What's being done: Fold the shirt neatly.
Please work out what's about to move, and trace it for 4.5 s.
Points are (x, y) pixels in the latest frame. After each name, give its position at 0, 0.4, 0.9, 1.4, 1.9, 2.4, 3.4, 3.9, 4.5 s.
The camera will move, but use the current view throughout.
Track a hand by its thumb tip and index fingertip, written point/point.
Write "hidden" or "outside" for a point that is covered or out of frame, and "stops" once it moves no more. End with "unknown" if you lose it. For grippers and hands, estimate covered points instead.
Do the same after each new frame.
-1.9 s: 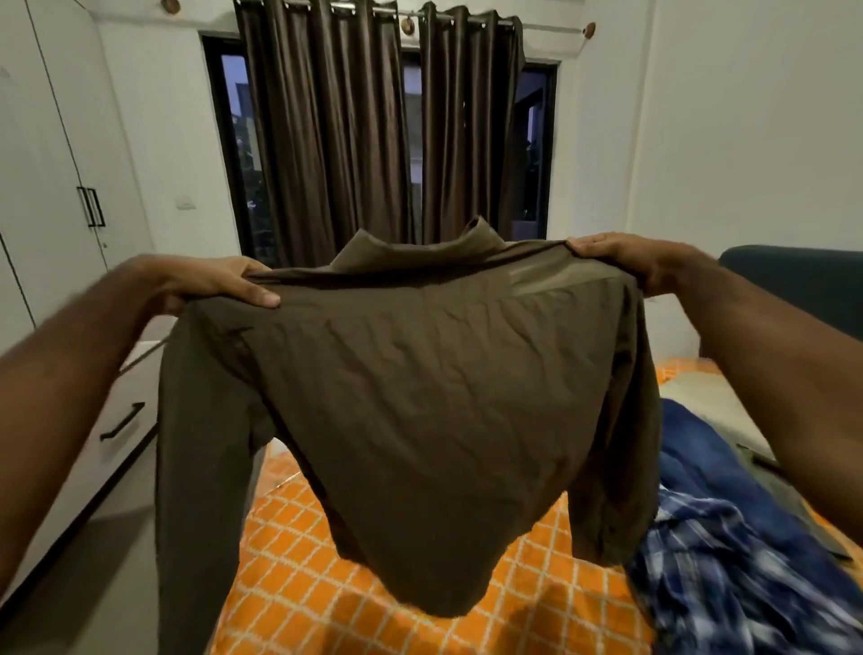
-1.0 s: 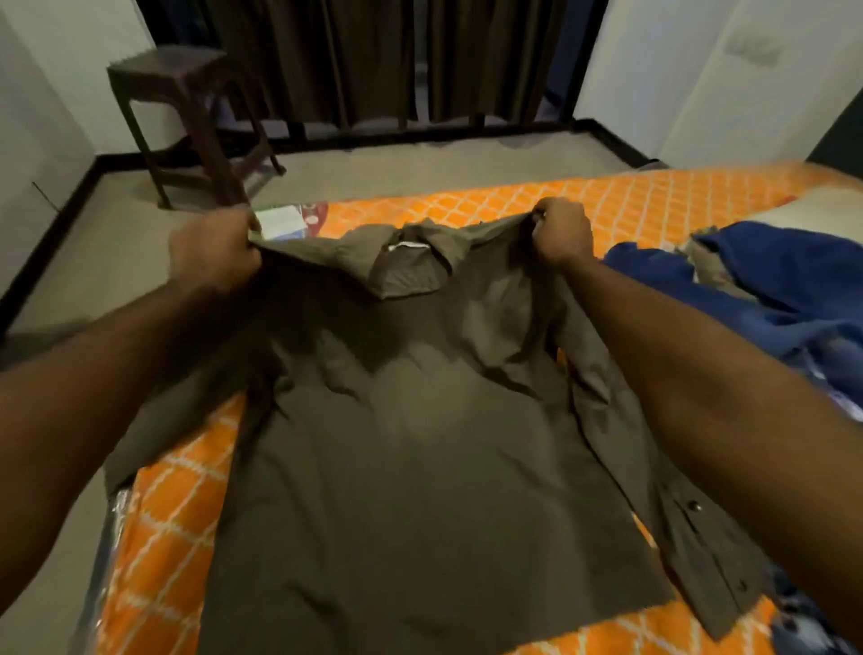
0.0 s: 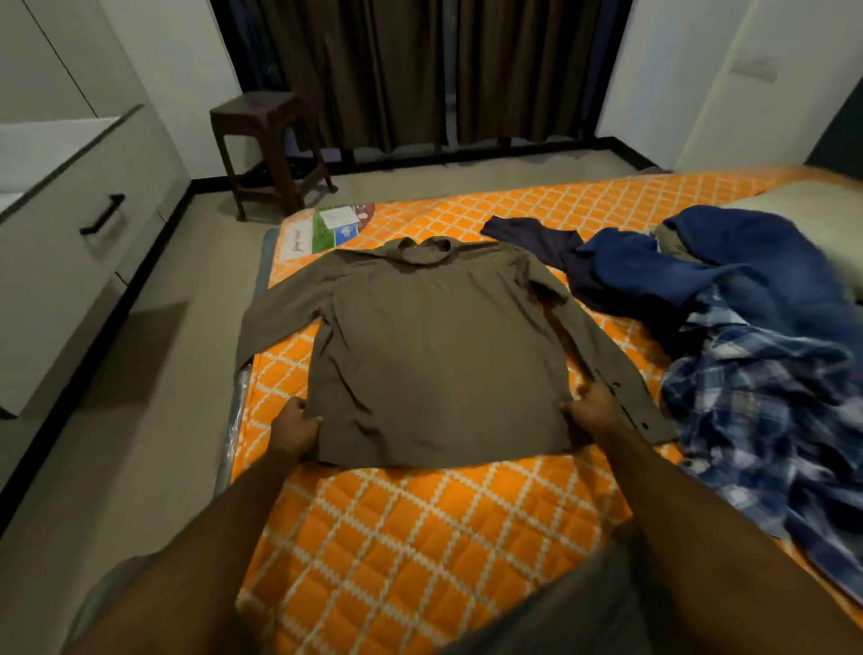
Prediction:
olive green long-sleeved shirt: (434, 351) (434, 360) (441, 370) (436, 356) (447, 360) (447, 358) (438, 378) (427, 373) (440, 376)
left hand: (319, 424)/(304, 412) (292, 448)/(298, 441) (429, 474)/(416, 443) (495, 451)/(481, 416) (448, 476)/(444, 456) (448, 473)/(439, 484) (302, 405)/(295, 393) (310, 359)/(303, 341) (315, 352)/(284, 330)
right hand: (561, 407)/(575, 403) (568, 399)/(561, 396) (564, 419)/(570, 429) (585, 384)/(576, 376) (588, 439)/(599, 431) (492, 479)/(474, 452) (316, 487)/(323, 460) (259, 501)/(298, 465) (290, 472)/(300, 438)

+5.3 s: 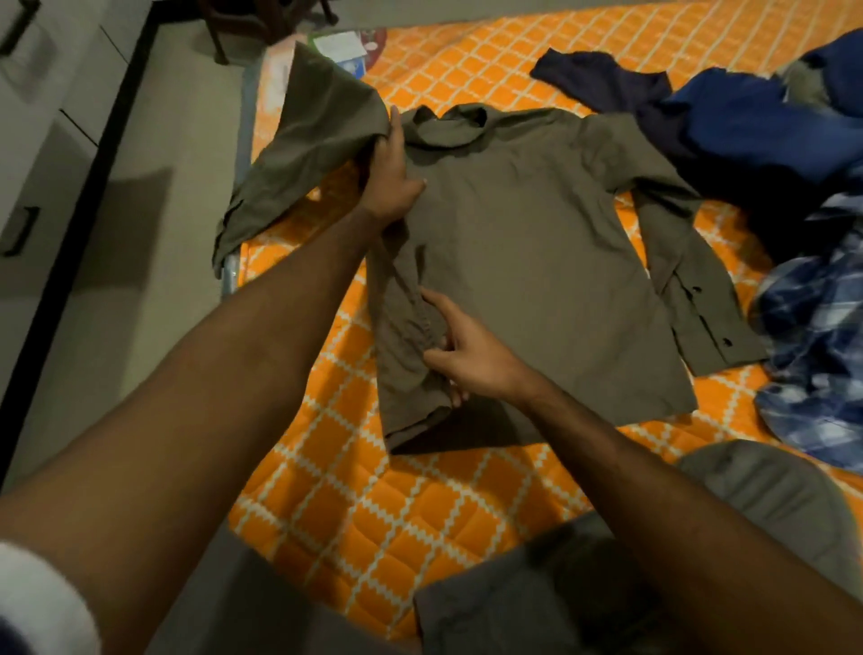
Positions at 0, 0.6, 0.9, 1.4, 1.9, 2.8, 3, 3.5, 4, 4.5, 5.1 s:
olive green long-sleeved shirt: (506, 270) (532, 268) (521, 263) (528, 260) (519, 259) (500, 256) (499, 262) (505, 265) (500, 270) stops
left hand: (426, 183)/(388, 122) (483, 216)/(461, 152) (452, 235)/(442, 188) (346, 201)/(328, 165) (375, 191)/(349, 162) (397, 248)/(408, 253) (404, 229)/(414, 263) (444, 272)/(439, 288) (426, 338)/(418, 320) (423, 425)/(430, 387) (424, 366)/(431, 372)
right hand: (427, 352)/(419, 287) (490, 372)/(479, 310) (494, 369)/(495, 306) (447, 251)/(446, 221) (425, 237)/(458, 214) (460, 291)/(466, 282) (491, 250)/(486, 248) (486, 319)/(492, 294) (500, 369)/(514, 351) (548, 443)/(502, 419) (492, 353)/(513, 383)

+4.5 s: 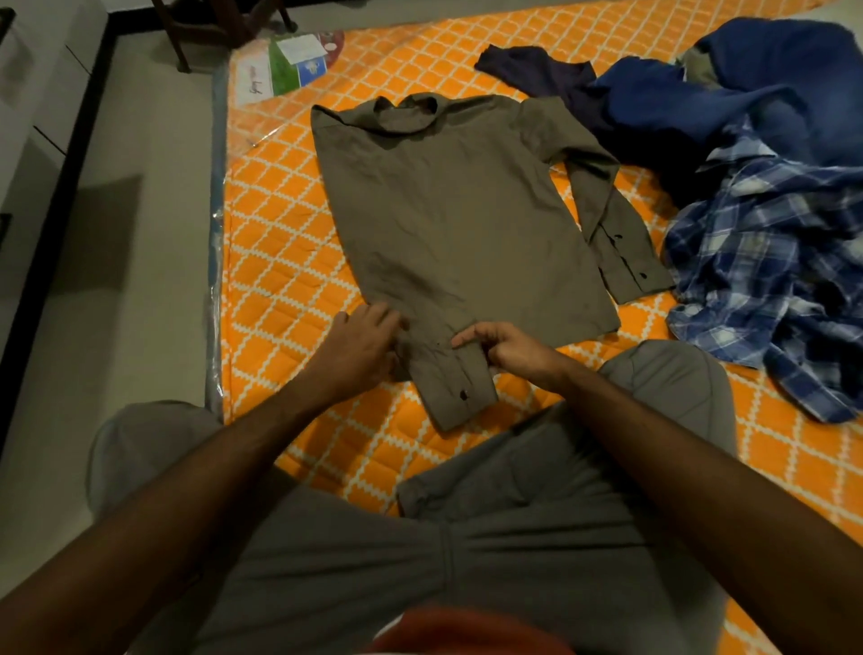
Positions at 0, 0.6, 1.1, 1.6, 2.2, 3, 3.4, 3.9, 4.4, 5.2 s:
olive green long-sleeved shirt: (452, 223) (452, 225) (454, 230) (453, 231) (447, 212) (447, 204) (453, 210) (462, 189) (464, 198) (466, 196)
left hand: (394, 358)/(397, 324) (391, 308)/(398, 314) (354, 240)/(348, 236) (330, 117)/(313, 128) (366, 115)/(339, 101) (370, 156)/(368, 134) (371, 176)/(375, 162) (371, 116)/(364, 125) (362, 111)/(341, 109) (395, 173)/(388, 150)
right hand: (499, 365)/(460, 350) (446, 291)/(466, 315) (428, 244)/(439, 233) (373, 140)/(363, 130) (371, 108)/(372, 90) (356, 71)/(351, 91) (393, 148)/(400, 157) (401, 159)/(425, 176) (409, 159)/(420, 166) (392, 190)/(395, 174)

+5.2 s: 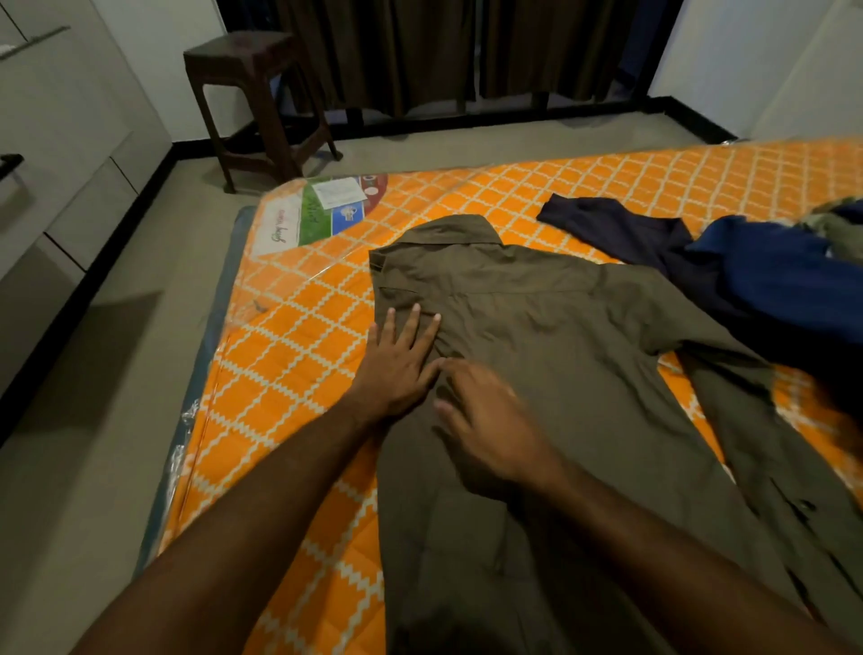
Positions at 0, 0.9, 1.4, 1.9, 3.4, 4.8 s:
olive green long-sleeved shirt: (546, 405) (557, 461) (566, 461) (575, 464) (517, 458) (529, 435)
left hand: (441, 361)/(432, 321) (580, 557)/(540, 476) (674, 430)/(635, 393) (667, 384)/(631, 352) (518, 419)/(519, 393) (526, 375)/(503, 372)
right hand: (440, 401)/(443, 369) (717, 589)/(765, 526) (747, 627)/(766, 575) (743, 620)/(782, 607) (635, 606)/(603, 566) (734, 484)/(710, 471)

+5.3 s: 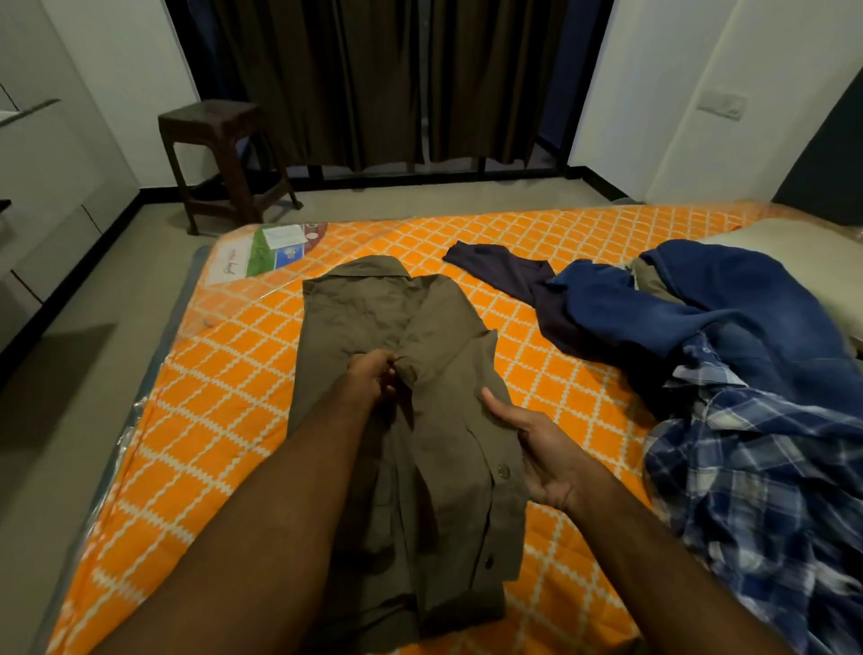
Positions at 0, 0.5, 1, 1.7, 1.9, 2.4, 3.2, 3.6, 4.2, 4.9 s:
olive green long-sleeved shirt: (398, 419) (387, 408) (381, 389) (382, 387) (380, 388) (384, 406) (387, 421) (387, 420) (379, 428) (382, 431)
left hand: (391, 365)/(389, 366) (372, 368)/(376, 370) (390, 359)/(371, 362) (370, 363)/(380, 346) (368, 368)/(380, 350) (367, 390)/(371, 379) (405, 432)/(422, 391) (405, 426)/(423, 386) (386, 414)/(396, 372) (399, 342)/(408, 311)
right hand: (479, 403)/(447, 412) (451, 315)/(464, 318) (389, 278)/(405, 285) (402, 312)/(411, 315) (408, 316)/(426, 315) (447, 409)/(458, 414) (460, 462)/(446, 450) (501, 465)/(477, 456) (455, 557)/(458, 519) (435, 443)/(462, 433)

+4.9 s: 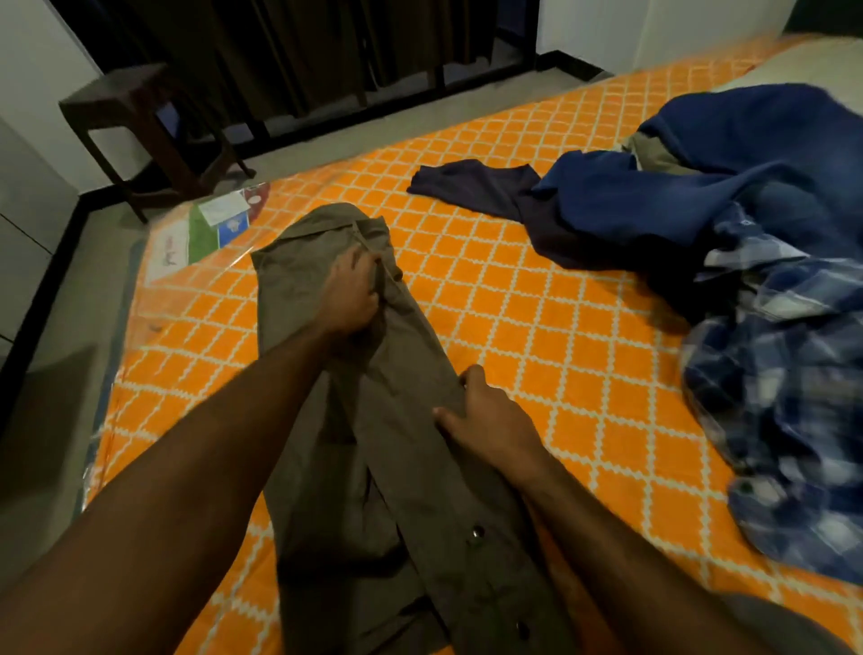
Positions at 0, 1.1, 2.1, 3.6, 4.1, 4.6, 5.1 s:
olive green long-sleeved shirt: (371, 405) (359, 354) (363, 364) (357, 420) (342, 429) (345, 415) (340, 407)
left hand: (370, 299)/(373, 260) (410, 261)/(394, 260) (398, 274)/(414, 277) (430, 564)/(449, 500) (453, 608)/(458, 567) (383, 482)/(352, 434) (385, 634)/(384, 515)
right hand: (429, 408)/(460, 388) (442, 408)/(473, 419) (451, 423)/(473, 416) (513, 559)/(526, 559) (521, 532)/(522, 536) (450, 511)/(449, 442) (454, 601)/(417, 487)

